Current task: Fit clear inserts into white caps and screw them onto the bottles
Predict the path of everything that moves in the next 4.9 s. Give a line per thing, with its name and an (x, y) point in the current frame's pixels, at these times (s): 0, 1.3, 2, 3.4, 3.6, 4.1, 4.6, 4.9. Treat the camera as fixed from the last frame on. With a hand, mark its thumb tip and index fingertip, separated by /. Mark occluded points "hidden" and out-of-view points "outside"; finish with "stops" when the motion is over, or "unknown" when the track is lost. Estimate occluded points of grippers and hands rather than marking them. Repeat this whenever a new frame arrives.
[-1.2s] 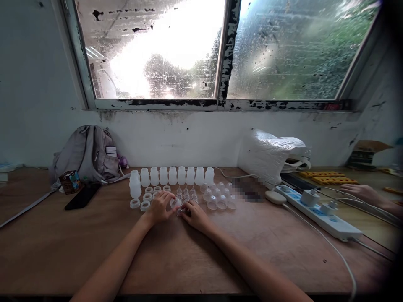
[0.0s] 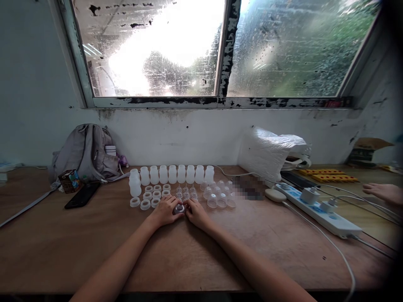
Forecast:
white screw ring cap: (178, 207) (185, 202) stops
clear nipple insert: (179, 210) (185, 204) stops
left hand: (184, 215)/(182, 205) (182, 206)/(184, 198) stops
right hand: (189, 210)/(183, 206) (186, 203)/(186, 204) stops

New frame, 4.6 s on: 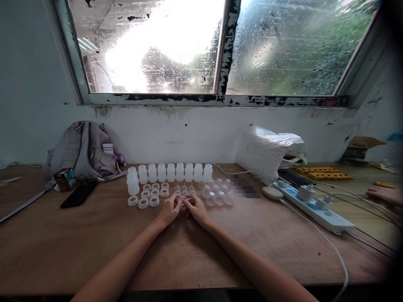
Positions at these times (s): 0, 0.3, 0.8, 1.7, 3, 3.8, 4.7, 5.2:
white screw ring cap: (183, 201) (183, 202) (182, 203) (184, 203) (181, 199) (183, 197) (183, 200) (188, 192)
clear nipple insert: (183, 204) (183, 204) (182, 206) (184, 204) (179, 199) (183, 195) (184, 196) (192, 191)
frosted plastic baby bottle: (133, 185) (133, 185) (133, 185) (133, 185) (133, 185) (133, 185) (134, 180) (174, 196)
left hand: (181, 200)/(183, 199) (181, 201)/(182, 200) (182, 200)/(180, 203) (183, 204)/(181, 205) (178, 198)/(178, 190) (178, 195)/(179, 196) (140, 182)/(131, 180) (171, 203)/(173, 190)
right hand: (183, 200)/(184, 199) (184, 200)/(184, 202) (184, 200)/(185, 204) (186, 207)/(186, 205) (187, 199)/(185, 199) (191, 193)/(190, 198) (189, 196)/(191, 200) (195, 190)/(195, 190)

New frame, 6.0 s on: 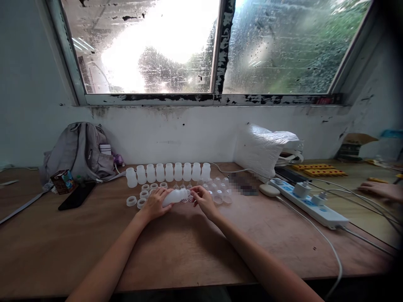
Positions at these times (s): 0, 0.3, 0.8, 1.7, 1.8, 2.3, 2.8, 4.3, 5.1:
white screw ring cap: (184, 195) (185, 195) (185, 197) (188, 197) (188, 195) (191, 197) (193, 195) (189, 195) (184, 199)
frosted plastic baby bottle: (173, 197) (174, 198) (175, 200) (177, 203) (178, 204) (182, 208) (185, 203) (177, 199) (173, 203)
left hand: (172, 203)/(174, 190) (172, 204)/(175, 190) (174, 206)/(177, 191) (179, 205)/(179, 202) (177, 199)/(181, 205) (187, 213)/(187, 208) (192, 210)/(187, 201) (177, 206)/(177, 192) (174, 209)/(175, 194)
right hand: (192, 192)/(192, 192) (192, 190)/(193, 195) (194, 189)/(197, 199) (194, 190)/(193, 192) (193, 191)/(190, 187) (189, 195)/(187, 191) (192, 191)/(189, 188) (197, 190)/(193, 190) (194, 197)/(194, 198)

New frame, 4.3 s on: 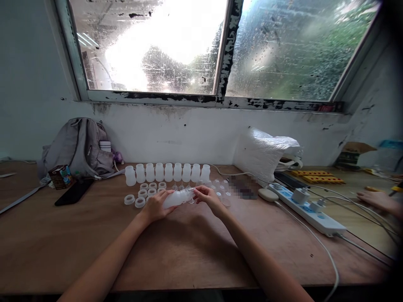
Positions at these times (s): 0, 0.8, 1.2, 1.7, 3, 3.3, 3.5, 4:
white screw ring cap: (188, 195) (183, 200) (182, 201) (183, 199) (126, 174) stops
clear nipple insert: (192, 194) (188, 199) (187, 200) (188, 199) (125, 170) stops
frosted plastic baby bottle: (175, 199) (171, 203) (170, 205) (172, 204) (127, 182) stops
clear dome bottle cover: (193, 195) (189, 200) (188, 200) (189, 199) (125, 171) stops
left hand: (176, 206)/(175, 192) (171, 209)/(174, 194) (172, 211)/(173, 196) (174, 210)/(174, 196) (134, 185)/(125, 182) (137, 184)/(118, 175) (135, 175)/(130, 169) (158, 200)/(156, 195)
right hand: (196, 191)/(192, 191) (192, 198)/(192, 199) (193, 199)/(193, 199) (193, 198)/(192, 197) (188, 197)/(185, 197) (187, 197)/(185, 198) (188, 197)/(185, 199) (193, 198)/(194, 193)

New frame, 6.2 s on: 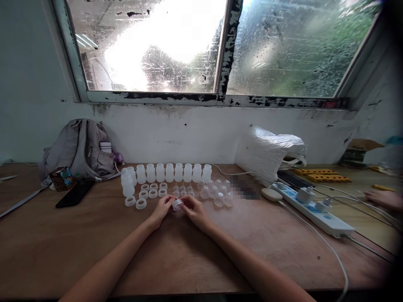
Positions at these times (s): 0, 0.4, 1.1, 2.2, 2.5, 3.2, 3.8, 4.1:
left hand: (175, 196)/(177, 199) (181, 206)/(180, 199) stops

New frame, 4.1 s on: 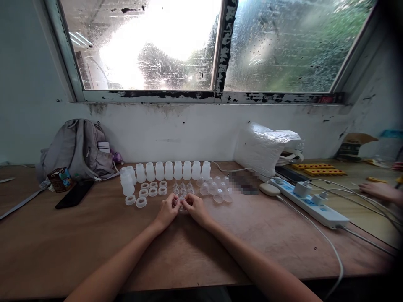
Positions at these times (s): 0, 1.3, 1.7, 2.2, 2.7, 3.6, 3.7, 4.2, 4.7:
frosted plastic baby bottle: (205, 169) (205, 169) (205, 169) (205, 169) (205, 169) (205, 169) (206, 171) (209, 161) (195, 192)
left hand: (180, 201)/(180, 203) (183, 212)/(185, 206) (183, 206)/(184, 203) (179, 204)/(180, 201) (182, 210)/(184, 202) (180, 205)/(178, 207) (180, 205)/(178, 207) (180, 204)/(178, 205) (184, 202)/(184, 197)
right hand: (184, 201)/(185, 205) (187, 205)/(188, 203) (186, 204)/(188, 204) (184, 203)/(185, 202) (183, 201)/(182, 197) (209, 166)/(210, 161) (208, 167)/(209, 163) (213, 156)/(214, 156) (196, 188)/(196, 184)

